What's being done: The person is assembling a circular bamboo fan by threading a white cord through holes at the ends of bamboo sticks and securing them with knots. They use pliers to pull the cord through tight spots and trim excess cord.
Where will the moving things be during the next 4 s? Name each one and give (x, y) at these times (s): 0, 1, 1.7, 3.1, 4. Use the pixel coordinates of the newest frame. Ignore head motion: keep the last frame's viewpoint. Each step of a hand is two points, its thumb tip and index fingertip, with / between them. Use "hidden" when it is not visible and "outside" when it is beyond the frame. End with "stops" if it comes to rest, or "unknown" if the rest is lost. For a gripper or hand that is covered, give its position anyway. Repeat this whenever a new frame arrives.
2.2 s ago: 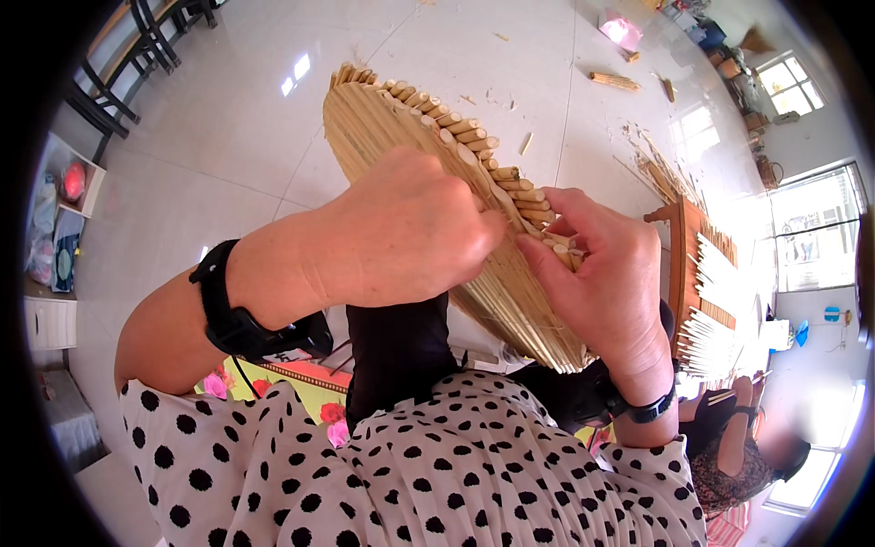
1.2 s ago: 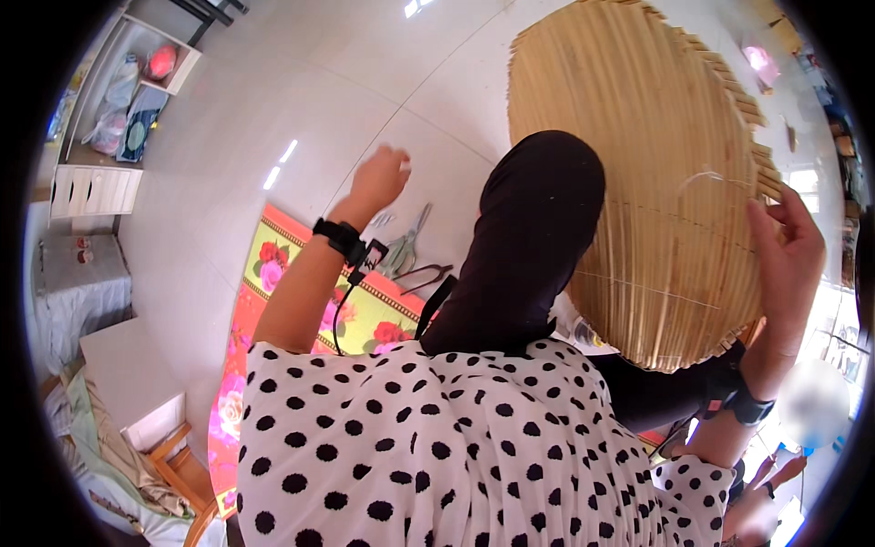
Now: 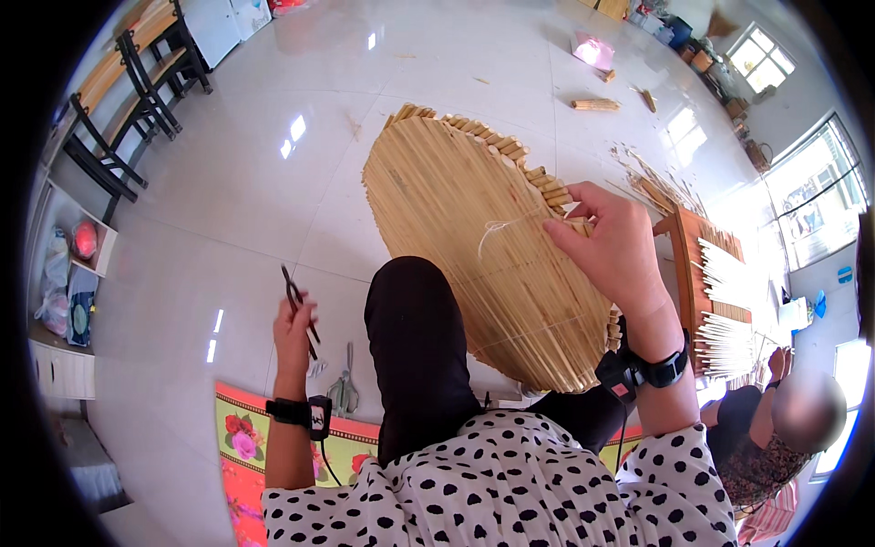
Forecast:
round bamboo stick fan: (485, 246) (489, 238) (491, 235) (508, 244) (510, 267)
dark metal pliers: (299, 309) (525, 246) (526, 244) (512, 248) (333, 304)
left hand: (305, 306)/(308, 294) (529, 284)/(521, 267) (526, 280)/(522, 259) (523, 290)/(513, 291) (343, 307)/(344, 313)
right hand: (554, 224)/(568, 195) (555, 216)/(563, 194) (552, 217)/(562, 198) (557, 224)/(564, 191) (585, 219)/(586, 207)

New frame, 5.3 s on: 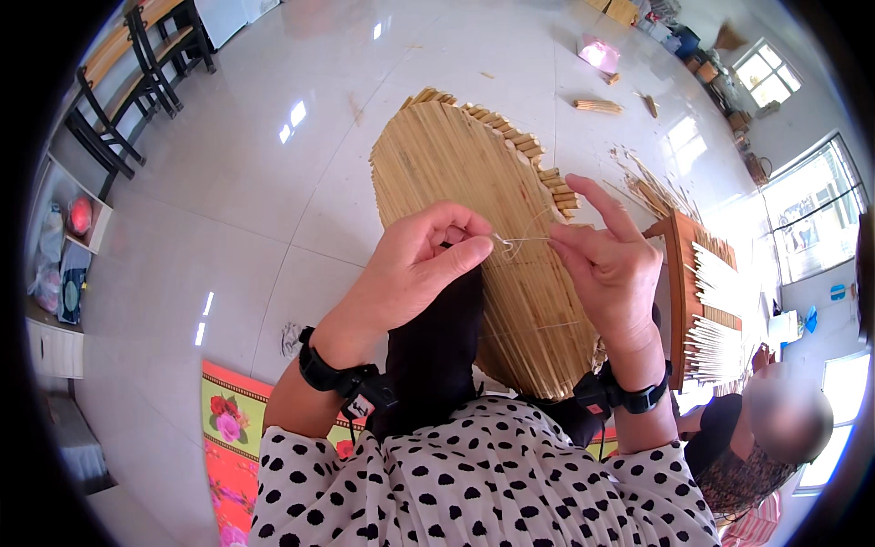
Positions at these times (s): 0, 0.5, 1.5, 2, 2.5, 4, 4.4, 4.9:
round bamboo stick fan: (489, 232) (489, 232) (504, 235) (507, 240) (503, 235) (504, 234) (504, 235) (489, 247)
thin white cord: (517, 242) (517, 248) (526, 224) (529, 231) (527, 233) (526, 232) (524, 234) (505, 259)
left hand: (481, 242)/(482, 235) (488, 225)/(481, 230) (495, 238)/(485, 239) (496, 248)/(491, 247) (498, 255)/(495, 257) (493, 258)/(491, 259) (487, 258)/(485, 259) (464, 279)/(479, 270)
right hand: (559, 241)/(562, 235) (562, 247)/(562, 247) (561, 252)/(586, 217) (566, 253)/(581, 238) (565, 252)/(580, 239) (562, 255)/(576, 240) (560, 258)/(573, 242) (542, 287)/(558, 268)

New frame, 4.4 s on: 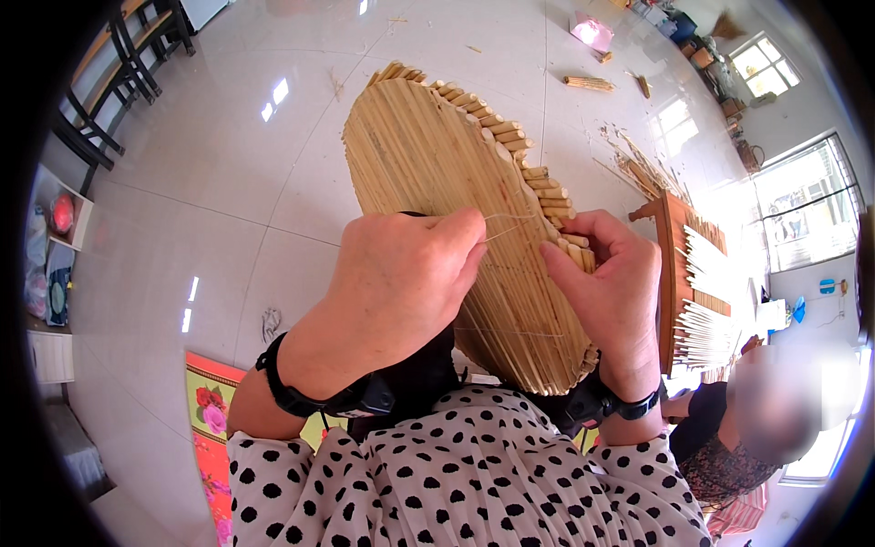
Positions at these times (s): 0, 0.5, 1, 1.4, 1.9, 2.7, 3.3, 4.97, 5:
round bamboo stick fan: (485, 219) (467, 233) (453, 240) (457, 269) (433, 273) (438, 269) (439, 269) (442, 298) (445, 295)
thin white cord: (507, 222) (477, 252) (455, 279) (419, 294) hidden hidden hidden (429, 304) (429, 304)
left hand: (466, 246)/(462, 249) (438, 271)/(455, 262) (427, 306)/(440, 295) (385, 320)/(408, 308) (361, 341)/(373, 331) (372, 335)/(386, 330) (378, 325)/(385, 321) (362, 238)/(430, 177) (367, 240)/(436, 181)
right hand: (548, 246)/(563, 227) (528, 279)/(546, 257) (509, 318)/(532, 289) (526, 347)/(514, 298) (482, 333)/(471, 301) (490, 338)/(464, 299) (493, 339)/(458, 293) (488, 421)/(497, 301) (487, 416)/(496, 303)

